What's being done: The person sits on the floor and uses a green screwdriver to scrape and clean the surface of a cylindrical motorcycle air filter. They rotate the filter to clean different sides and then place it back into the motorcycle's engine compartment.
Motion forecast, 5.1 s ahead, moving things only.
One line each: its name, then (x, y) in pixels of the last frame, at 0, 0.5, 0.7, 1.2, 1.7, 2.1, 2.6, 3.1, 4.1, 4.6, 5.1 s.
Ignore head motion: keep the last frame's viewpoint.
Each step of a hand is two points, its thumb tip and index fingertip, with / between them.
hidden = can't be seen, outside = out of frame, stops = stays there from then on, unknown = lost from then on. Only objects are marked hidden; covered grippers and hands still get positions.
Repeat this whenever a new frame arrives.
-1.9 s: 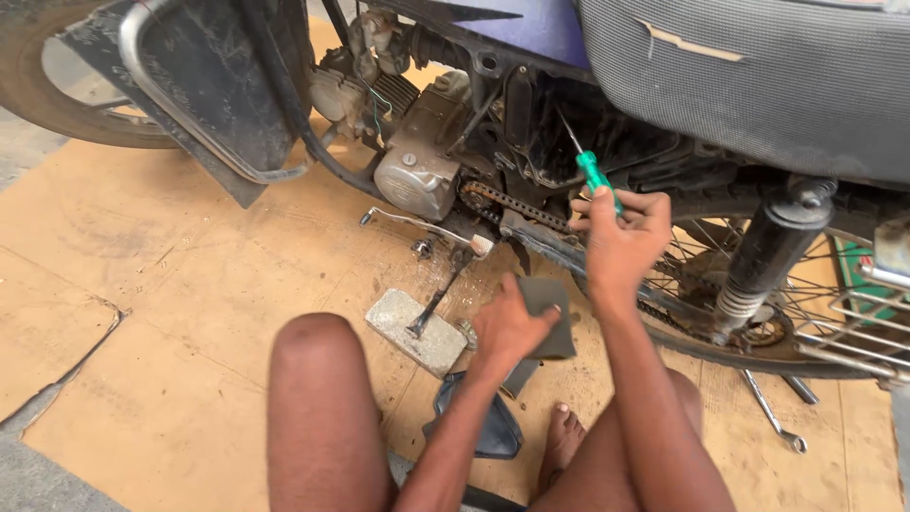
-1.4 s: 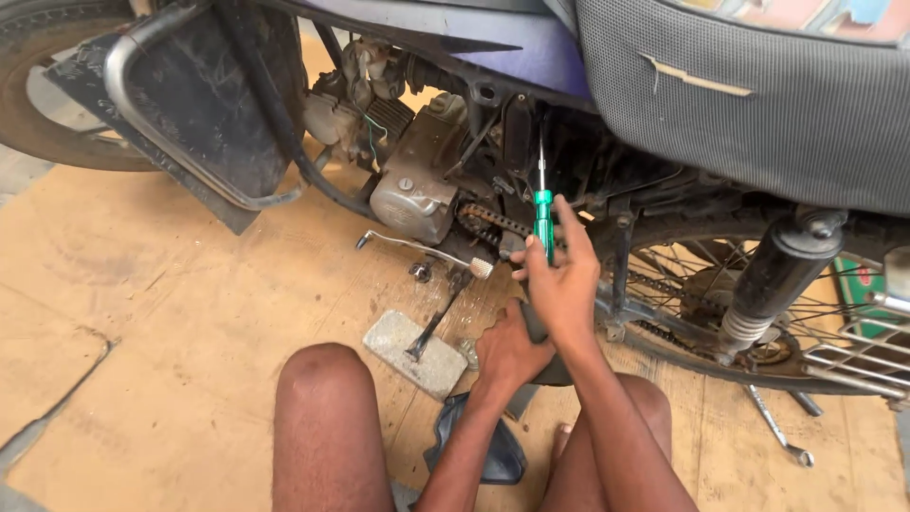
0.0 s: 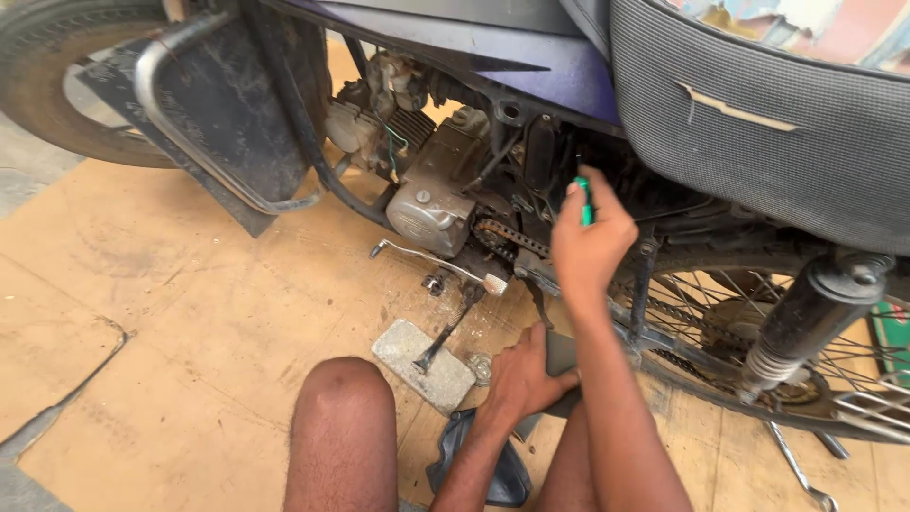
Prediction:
green-handled screwdriver: (582, 185) (589, 213) (586, 223) (565, 210) (558, 228) (601, 213) (598, 233) (616, 251) (633, 226) (631, 241) (628, 224)
grey and yellow foam filter sleeve: (560, 370) (568, 376) (571, 379) (557, 381) (547, 378) (553, 385) (562, 398) (560, 395) (563, 397) stops
left hand: (577, 376)/(540, 326) (579, 378)/(547, 328) (585, 384)/(551, 333) (576, 389)/(543, 333) (559, 389)/(530, 341) (563, 397)/(536, 336) (577, 408)/(548, 354) (573, 405)/(544, 350) (575, 408)/(551, 354) (582, 411)/(557, 359) (582, 410)/(560, 357)
right hand: (575, 187)/(581, 170) (586, 219)/(586, 204) (583, 232)/(587, 213) (556, 211)/(571, 216) (553, 221)/(540, 241) (589, 216)/(570, 240) (605, 231)/(592, 246) (624, 248)/(606, 263) (646, 217)/(627, 230) (641, 238)/(619, 252) (630, 224)/(613, 246)

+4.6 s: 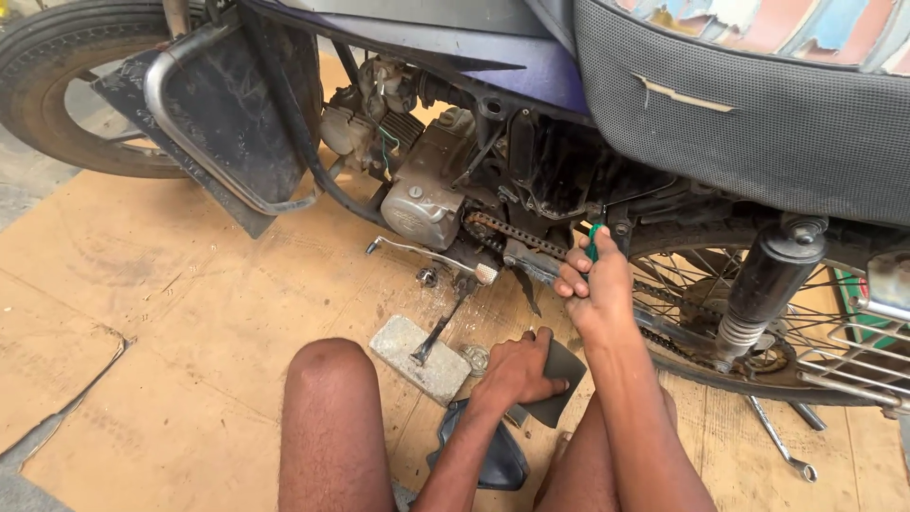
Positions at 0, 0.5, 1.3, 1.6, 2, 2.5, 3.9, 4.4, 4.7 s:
green-handled screwdriver: (597, 229) (593, 214) (599, 337) (609, 378) (578, 372) (554, 367) (665, 388) (682, 420) (696, 398)
grey and yellow foam filter sleeve: (555, 381) (553, 380) (519, 370) (490, 418) (497, 413) (480, 411) (559, 347) (564, 363) (567, 365)
metal mesh filter core cylinder: (515, 415) (515, 415) (515, 415) (515, 415) (515, 415) (531, 388) (622, 351) (617, 367) (621, 364)
left hand: (564, 389)/(540, 344) (565, 389)/(543, 342) (533, 370)/(505, 327) (514, 416)/(490, 372) (498, 432)/(486, 385) (477, 431)/(479, 390) (580, 388)/(556, 304) (582, 401)/(558, 299) (578, 404)/(570, 307)
right hand: (605, 226)/(587, 240) (595, 213)/(581, 234) (606, 347)/(620, 340) (615, 386)/(632, 391) (610, 423)/(617, 413) (547, 367)/(554, 358) (668, 380)/(647, 332) (653, 401)/(643, 353) (694, 407)/(652, 351)

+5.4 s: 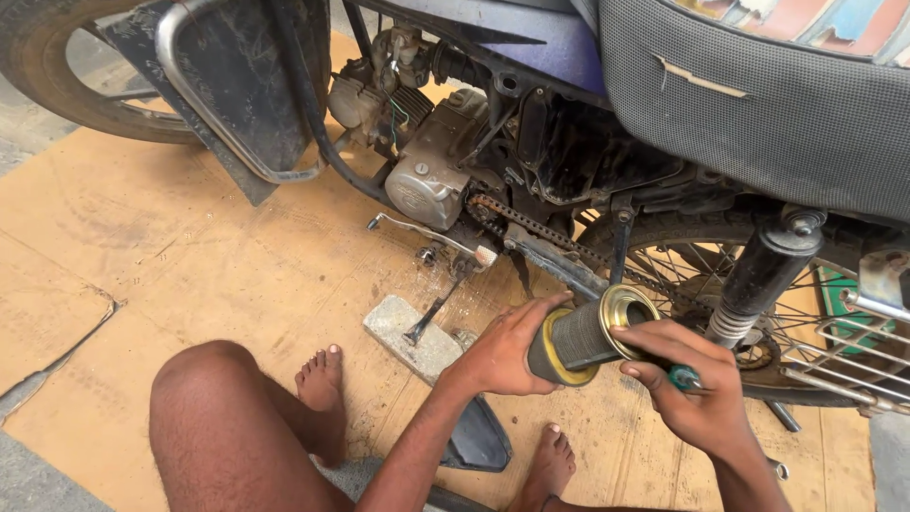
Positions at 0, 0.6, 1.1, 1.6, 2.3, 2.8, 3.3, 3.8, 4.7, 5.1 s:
green-handled screwdriver: (684, 378) (669, 346) (646, 326) (690, 312) (610, 289) (567, 294) (583, 279) (633, 268) (630, 281) (625, 285)
grey and yellow foam filter sleeve: (552, 348) (552, 344) (551, 319) (560, 286) (472, 287) (441, 303) (439, 268) (491, 237) (499, 257) (499, 264)
metal mesh filter core cylinder: (600, 330) (608, 318) (608, 310) (639, 286) (536, 286) (510, 307) (516, 278) (574, 259) (579, 269) (576, 278)
left hand: (560, 389)/(565, 292) (570, 388)/(561, 277) (562, 345)/(544, 267) (569, 344)/(570, 229) (480, 331)/(472, 255) (456, 331)/(453, 286) (461, 324)/(483, 227) (435, 232)/(439, 208) (480, 274)/(486, 246) (487, 279)/(489, 249)
right hand: (626, 366)/(619, 329) (629, 342)/(655, 276) (611, 330)/(667, 268) (650, 302)/(686, 256) (574, 287)/(584, 280) (549, 295)/(546, 323) (551, 290)/(552, 300) (620, 274)/(613, 289) (614, 288)/(607, 299) (609, 294)/(603, 310)

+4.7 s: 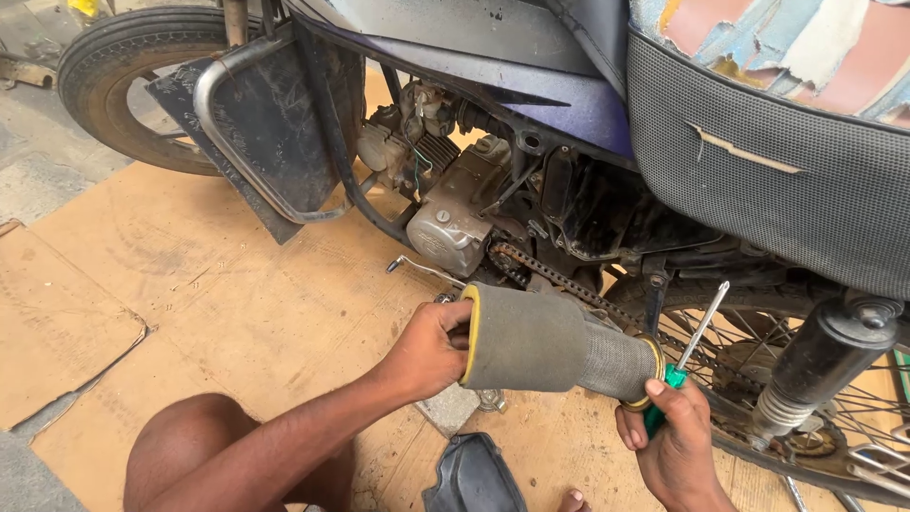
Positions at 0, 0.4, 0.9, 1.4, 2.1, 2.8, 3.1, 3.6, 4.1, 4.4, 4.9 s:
green-handled screwdriver: (675, 374) (669, 378) (659, 375) (665, 379) (650, 392) (634, 390) (626, 387) (628, 400) (618, 392) (621, 396) (612, 409)
grey and yellow foam filter sleeve: (523, 338) (522, 348) (532, 354) (499, 322) (497, 344) (513, 358) (508, 356) (504, 371) (504, 368) (515, 369) (513, 381)
metal mesh filter core cylinder: (614, 364) (611, 372) (613, 372) (589, 353) (584, 367) (582, 374) (576, 374) (571, 388) (567, 380) (577, 381) (569, 396)
left hand: (500, 357)/(509, 324) (507, 366)/(513, 329) (514, 372)/(513, 339) (437, 287)/(468, 297) (465, 286)/(495, 283) (503, 322)/(516, 297) (483, 303)/(488, 293) (483, 304)/(506, 314) (486, 320)/(490, 317) (504, 330)/(491, 311) (501, 421)/(522, 330)
right hand: (656, 381)/(647, 392) (649, 387)/(642, 403) (645, 379)/(628, 398) (625, 387)/(625, 376) (612, 394)/(614, 402) (598, 396)/(603, 407) (595, 395)/(603, 406) (588, 413)/(605, 423) (582, 406)/(576, 389) (592, 411)/(579, 398) (582, 429)/(581, 407)

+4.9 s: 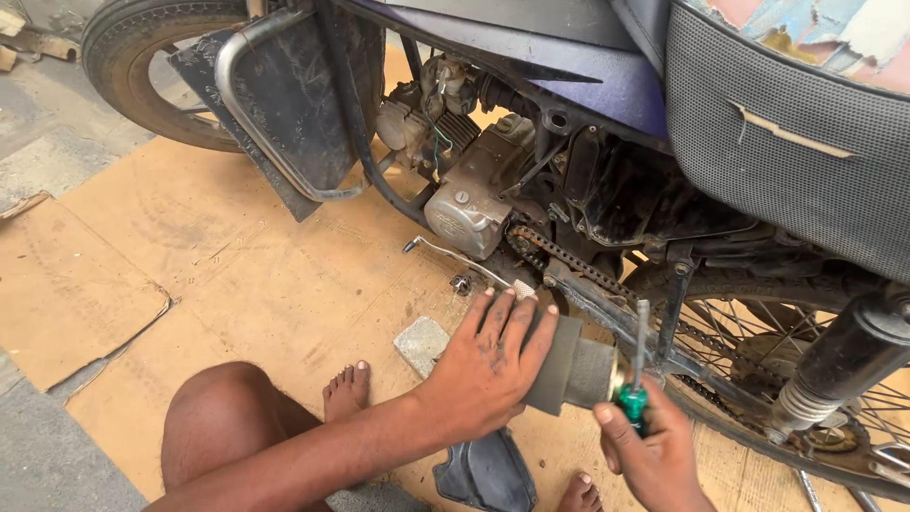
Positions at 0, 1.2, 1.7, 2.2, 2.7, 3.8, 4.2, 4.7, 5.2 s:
green-handled screwdriver: (636, 390) (637, 390) (644, 361) (631, 367) (626, 370) (593, 384) (588, 384) (648, 347) (633, 343)
grey and yellow foam filter sleeve: (533, 358) (537, 347) (491, 295) (489, 293) (497, 305) (515, 339) (510, 337) (467, 274) (534, 355)
metal mesh filter core cylinder: (590, 374) (587, 357) (539, 302) (535, 303) (546, 324) (559, 374) (552, 371) (513, 290) (583, 413)
left hand: (520, 398)/(545, 306) (539, 407)/(561, 284) (501, 349)/(510, 244) (492, 342)/(510, 246) (494, 344)/(527, 265) (498, 372)/(557, 317) (507, 355)/(548, 310) (476, 292)/(495, 241) (559, 394)/(574, 372)
right hand: (603, 408)/(603, 386) (606, 389)/(611, 365) (633, 370)/(644, 347) (613, 376)/(633, 352) (606, 383)/(627, 362) (590, 403)/(601, 371) (585, 403)/(594, 372) (642, 370)/(654, 344) (643, 354)/(626, 342)

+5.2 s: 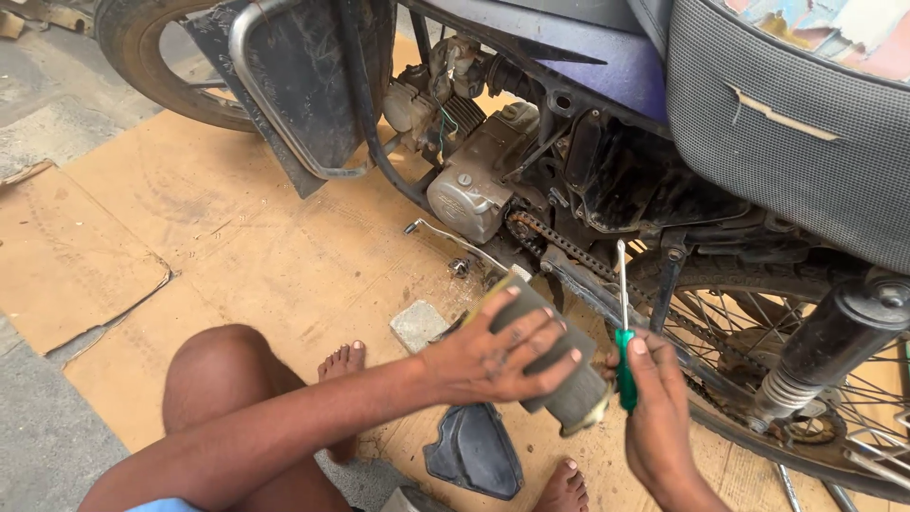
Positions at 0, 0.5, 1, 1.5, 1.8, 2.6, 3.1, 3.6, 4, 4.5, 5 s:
green-handled screwdriver: (626, 336) (603, 348) (605, 360) (630, 342) (648, 356) (598, 369) (610, 363) (627, 361) (627, 381) (657, 390) (711, 382)
grey and yellow foam filter sleeve: (533, 341) (526, 382) (515, 389) (519, 365) (504, 349) (501, 350) (511, 361) (516, 369) (517, 384) (528, 415) (564, 411)
metal mesh filter core cylinder: (577, 397) (580, 425) (570, 434) (583, 407) (574, 375) (566, 359) (571, 362) (578, 371) (578, 392) (597, 402) (644, 394)
left hand: (555, 379)/(571, 357) (533, 414)/(576, 368) (531, 428)/(568, 383) (537, 397)/(579, 340) (518, 382)/(551, 312) (511, 389)/(539, 306) (513, 411)/(539, 317) (509, 422)/(536, 322) (519, 458)/(549, 326) (517, 425)/(550, 395) (552, 435)/(565, 380)
right hand: (635, 346)/(619, 335) (625, 352)/(592, 362) (627, 364)/(602, 370) (608, 340)/(611, 343) (626, 343)/(617, 358) (569, 383)/(573, 376) (584, 382)/(593, 381) (594, 384)/(604, 385) (588, 403)/(593, 391) (613, 415)/(616, 400) (665, 410)/(660, 399)

